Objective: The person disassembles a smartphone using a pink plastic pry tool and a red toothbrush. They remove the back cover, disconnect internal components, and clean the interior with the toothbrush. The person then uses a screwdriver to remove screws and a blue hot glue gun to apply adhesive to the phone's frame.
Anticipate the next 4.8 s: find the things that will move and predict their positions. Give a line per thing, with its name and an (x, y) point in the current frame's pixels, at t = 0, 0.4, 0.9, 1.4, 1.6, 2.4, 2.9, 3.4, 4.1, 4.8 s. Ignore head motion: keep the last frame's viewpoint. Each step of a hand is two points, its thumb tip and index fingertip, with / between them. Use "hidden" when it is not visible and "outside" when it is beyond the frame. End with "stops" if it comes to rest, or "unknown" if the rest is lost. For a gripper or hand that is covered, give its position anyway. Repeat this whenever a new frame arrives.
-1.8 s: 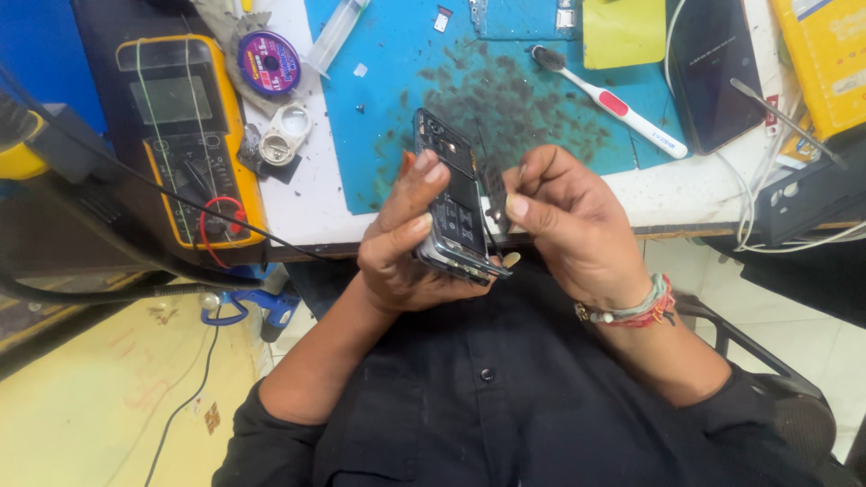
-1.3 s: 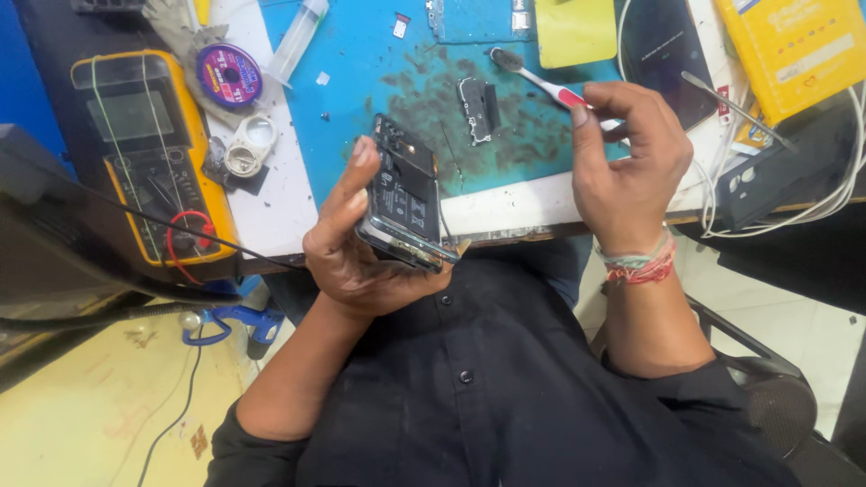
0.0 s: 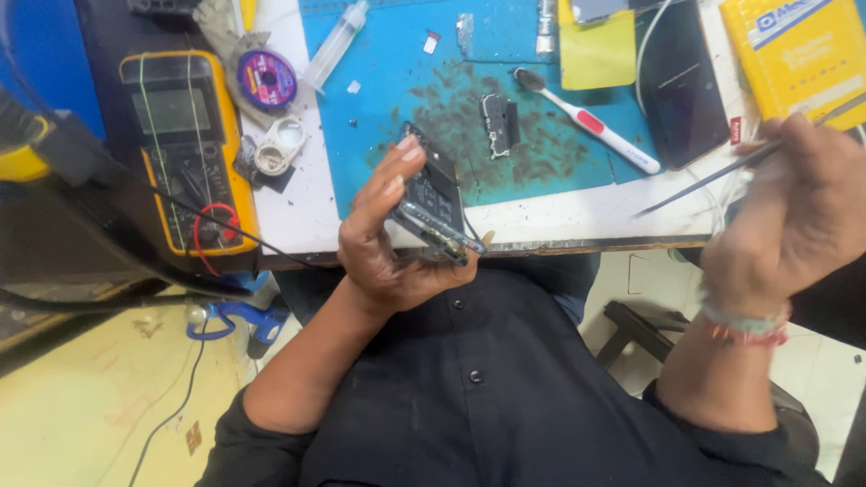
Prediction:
black smartphone frame: (434, 196) (438, 196) (440, 188) (444, 189) (441, 191) (441, 191) (440, 194) (440, 194) (442, 195) (412, 182)
long metal pry tool: (751, 158) (642, 339) (606, 322) (585, 357) (563, 366) (571, 372) (570, 366) (575, 361) (581, 363) (657, 361)
left hand: (483, 245)/(399, 188) (483, 245)/(401, 192) (492, 261)/(408, 193) (494, 264)/(414, 201) (491, 260)/(409, 199) (491, 268)/(410, 205) (495, 261)/(412, 209) (491, 269)/(415, 213) (492, 265)/(424, 219) (442, 188)/(398, 164)
right hand: (756, 169)/(778, 136) (559, 303)/(557, 269) (509, 284)/(513, 261) (500, 290)/(509, 269) (500, 283)/(505, 266) (487, 293)/(495, 277) (497, 293)/(506, 279) (502, 281)/(513, 265) (501, 283)/(513, 265) (569, 261)/(558, 263)

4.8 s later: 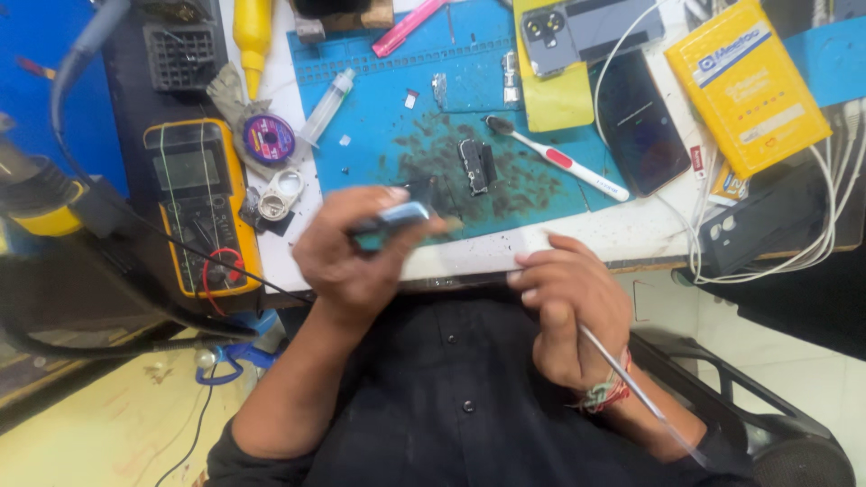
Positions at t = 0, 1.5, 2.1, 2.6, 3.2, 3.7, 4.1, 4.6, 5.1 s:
black smartphone frame: (395, 216) (414, 215) (423, 198) (429, 199) (433, 205) (429, 200) (429, 202) (432, 209) (418, 168)
yellow-backed phone display panel: hidden (423, 213) (433, 201) (439, 208) (436, 224) (432, 216) (432, 218) (416, 201) (400, 183)
long metal pry tool: (616, 365) (570, 227) (579, 267) (576, 276) (611, 227) (583, 273) (588, 302) (548, 302) (574, 294)
left hand: (424, 220)/(381, 201) (443, 253)/(435, 174) (456, 229)/(439, 163) (459, 225)/(445, 175) (465, 238)/(453, 188) (464, 222)/(430, 177) (464, 230)/(423, 185) (463, 244)/(450, 197) (448, 217)/(381, 139)
right hand: (542, 280)/(534, 282) (525, 209)/(519, 192) (527, 235)/(529, 216) (515, 242)/(518, 225) (520, 221)/(510, 219) (531, 250)/(536, 234) (517, 252)/(527, 244) (476, 266)/(480, 254) (510, 258)/(529, 246)

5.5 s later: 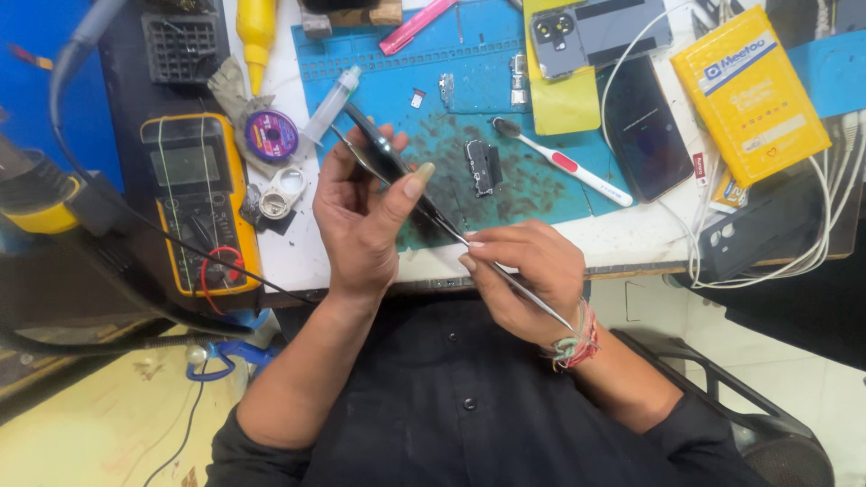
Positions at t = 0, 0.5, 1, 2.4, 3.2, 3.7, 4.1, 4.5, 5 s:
black smartphone frame: (401, 172) (410, 164) (420, 174) (480, 189) (479, 185) (435, 226) (430, 225) (444, 226) (446, 227)
yellow-backed phone display panel: (379, 176) (387, 179) (402, 197) (414, 215) (425, 229) (392, 196) (407, 189) (407, 189) (418, 184)
long metal pry tool: (514, 281) (538, 239) (494, 232) (513, 206) (496, 236) (467, 264) (460, 263) (565, 231) (546, 228)
left hand: (417, 183)/(377, 129) (417, 184)/(386, 125) (411, 186)/(401, 145) (428, 189)/(440, 169) (442, 216)/(430, 164) (258, 227)/(317, 150) (325, 229)/(322, 167) (476, 267)/(471, 172) (474, 265)/(481, 188)
right hand: (467, 253)/(478, 247) (471, 230)/(474, 224) (462, 232)/(465, 202) (486, 218)/(487, 219) (480, 218)/(493, 208) (487, 243)/(469, 206) (462, 259)/(468, 227) (546, 231)/(530, 215) (515, 235)/(512, 216)

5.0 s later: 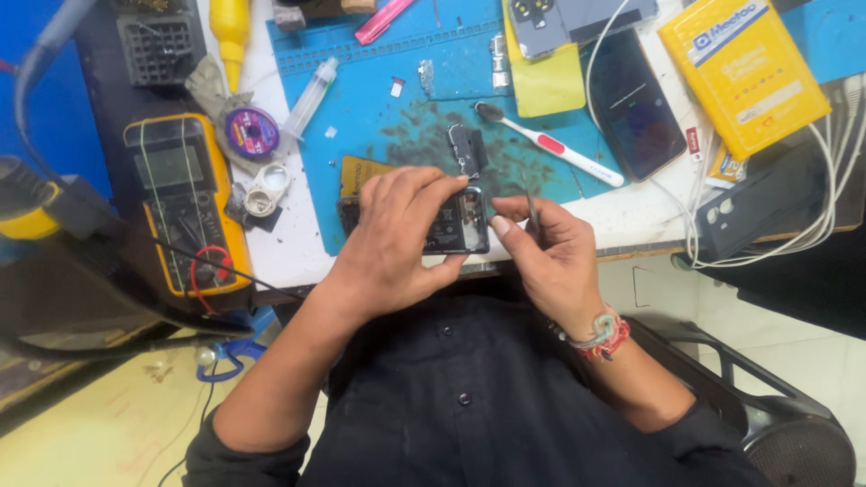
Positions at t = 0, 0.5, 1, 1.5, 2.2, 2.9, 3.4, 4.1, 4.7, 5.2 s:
black smartphone frame: (426, 221) (417, 223) (407, 209) (403, 210) (401, 212) (405, 212) (405, 211) (408, 215) (416, 228) (420, 235)
yellow-backed phone display panel: (392, 179) (400, 173) (395, 155) (399, 157) (400, 149) (400, 149) (396, 147) (400, 155) (406, 165) (410, 147)
long metal pry tool: (532, 216) (571, 223) (585, 248) (578, 261) (578, 234) (581, 232) (577, 233) (491, 176) (523, 205) (476, 219)
left hand: (458, 258)/(459, 179) (447, 258)/(438, 186) (448, 237)/(424, 185) (446, 238)/(427, 193) (448, 243)/(426, 200) (448, 245)/(440, 195) (449, 243)/(438, 187) (453, 246)/(426, 203) (456, 265)/(417, 214) (449, 265)/(397, 199)
right hand: (500, 225)/(497, 207) (561, 201)/(532, 194) (548, 241)/(544, 220) (534, 246)/(531, 227) (547, 231)/(536, 218) (549, 228)/(538, 215) (543, 231)/(535, 219) (475, 210)/(470, 177) (472, 236)/(471, 188) (483, 181)/(478, 153)

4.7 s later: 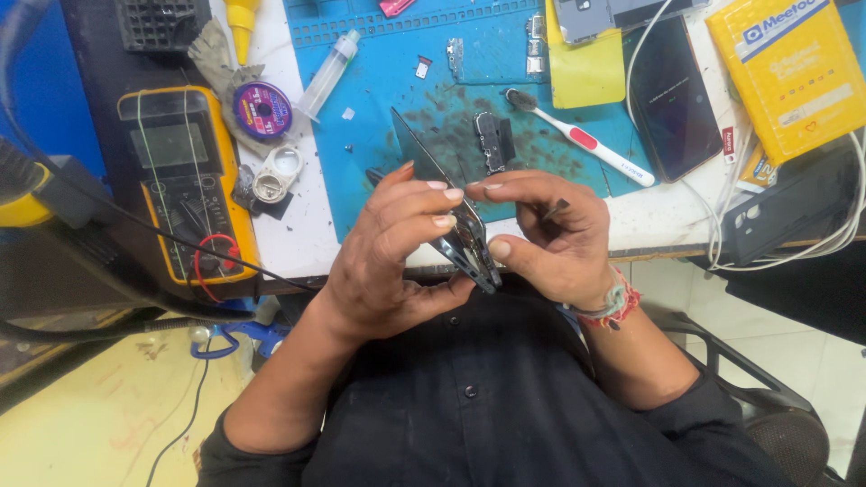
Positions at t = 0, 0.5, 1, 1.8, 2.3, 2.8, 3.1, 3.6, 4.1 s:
black smartphone frame: (437, 234) (442, 243) (354, 196) (458, 263) (389, 213) (366, 167) (363, 145) (337, 139) (331, 140)
yellow-backed phone display panel: (437, 172) (441, 150) (553, 35) (544, 33) stops
long metal pry tool: (552, 214) (499, 224) (692, 34) (431, 224) (421, 158) (408, 71) stops
blue rotary glue remover tool: hidden hidden hidden hidden hidden hidden (525, 278) (496, 282) (493, 281)
left hand: (475, 272)/(444, 224) (468, 272)/(423, 207) (246, 176)/(345, 112) (350, 201)/(481, 201) (258, 200)/(415, 149) (240, 166)/(387, 100) (240, 156)/(377, 84) (215, 158)/(337, 73) (207, 163)/(325, 75)
right hand: (494, 243)/(496, 192) (509, 183)/(506, 154) (614, 27)/(622, 18) (483, 221)/(464, 199) unknown

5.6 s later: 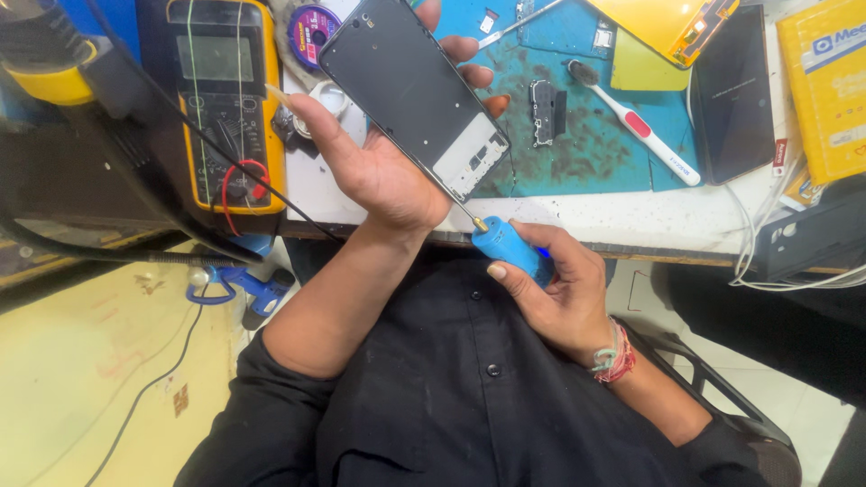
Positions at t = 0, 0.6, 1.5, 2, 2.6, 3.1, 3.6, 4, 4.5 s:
black smartphone frame: (413, 97) (417, 103) (412, 109) (417, 112) (423, 112) (430, 113) (381, 116) stops
blue rotary glue remover tool: (511, 249) (504, 245) (495, 242) (491, 240) (489, 237) (485, 245) (560, 246) (553, 264) (546, 272)
left hand: (283, 106)/(426, 26) (293, 111)/(432, 31) (324, 109)/(419, 44) (332, 117)/(418, 59) (348, 122)/(428, 75) (330, 152)/(435, 73) (247, 95)/(387, 63) (256, 91)/(394, 69) (258, 89)/(391, 66)
right hand: (497, 266)/(513, 228) (489, 262)/(505, 223) (484, 261)/(498, 221) (482, 260)/(496, 220) (479, 259)/(495, 217) (476, 267)/(494, 225) (537, 256)/(572, 223) (535, 272)/(566, 240) (526, 282)/(556, 249)

